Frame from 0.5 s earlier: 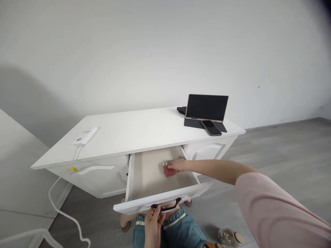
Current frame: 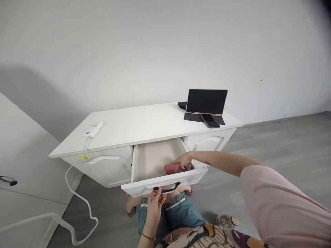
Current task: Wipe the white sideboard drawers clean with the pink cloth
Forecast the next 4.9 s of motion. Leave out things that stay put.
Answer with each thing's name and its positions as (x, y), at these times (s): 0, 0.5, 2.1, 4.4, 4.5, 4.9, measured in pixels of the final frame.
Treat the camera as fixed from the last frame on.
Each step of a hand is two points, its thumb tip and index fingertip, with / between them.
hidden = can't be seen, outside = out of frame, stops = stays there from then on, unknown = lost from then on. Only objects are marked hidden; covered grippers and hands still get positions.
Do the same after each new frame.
pink patterned cloth: (176, 168) (201, 149) (181, 162) (201, 175) (197, 178) (193, 179)
white drawer with black handle: (165, 183) (163, 174) (162, 164) (159, 148) stops
left hand: (162, 188)/(160, 191) (160, 178)/(158, 181) (161, 174)/(156, 172) (160, 153)/(157, 156) (159, 152)/(157, 153) (160, 152)/(159, 153)
right hand: (180, 167)/(175, 166) (207, 155)/(200, 146) (186, 165)/(181, 163) (198, 173)/(198, 170) (195, 176)/(195, 175) (193, 181)/(190, 182)

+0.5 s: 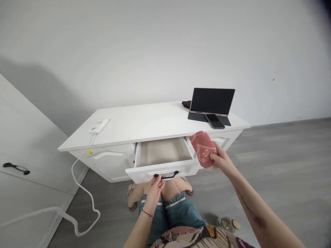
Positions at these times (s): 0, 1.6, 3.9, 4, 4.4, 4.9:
pink patterned cloth: (204, 148) (182, 160) (203, 175) (198, 178) (194, 179) (183, 193)
white drawer with black handle: (164, 172) (163, 162) (161, 146) stops
left hand: (161, 175)/(159, 178) (162, 171)/(157, 169) (162, 151)/(159, 154) (161, 150)/(159, 151) (162, 150)/(161, 151) (176, 200)/(173, 193)
right hand: (209, 155)/(203, 146) (188, 164)/(183, 162) (199, 173)/(200, 170) (196, 175)/(197, 175) (194, 180)/(191, 181) (187, 200)/(187, 197)

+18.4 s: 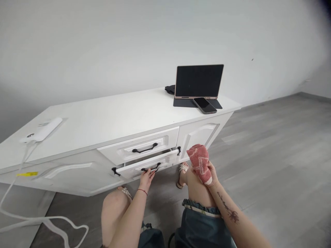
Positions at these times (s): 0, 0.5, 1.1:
pink patterned cloth: (200, 163) (193, 174) (180, 193)
left hand: (151, 169)/(147, 170) (149, 164)/(146, 165) (171, 197)/(172, 190)

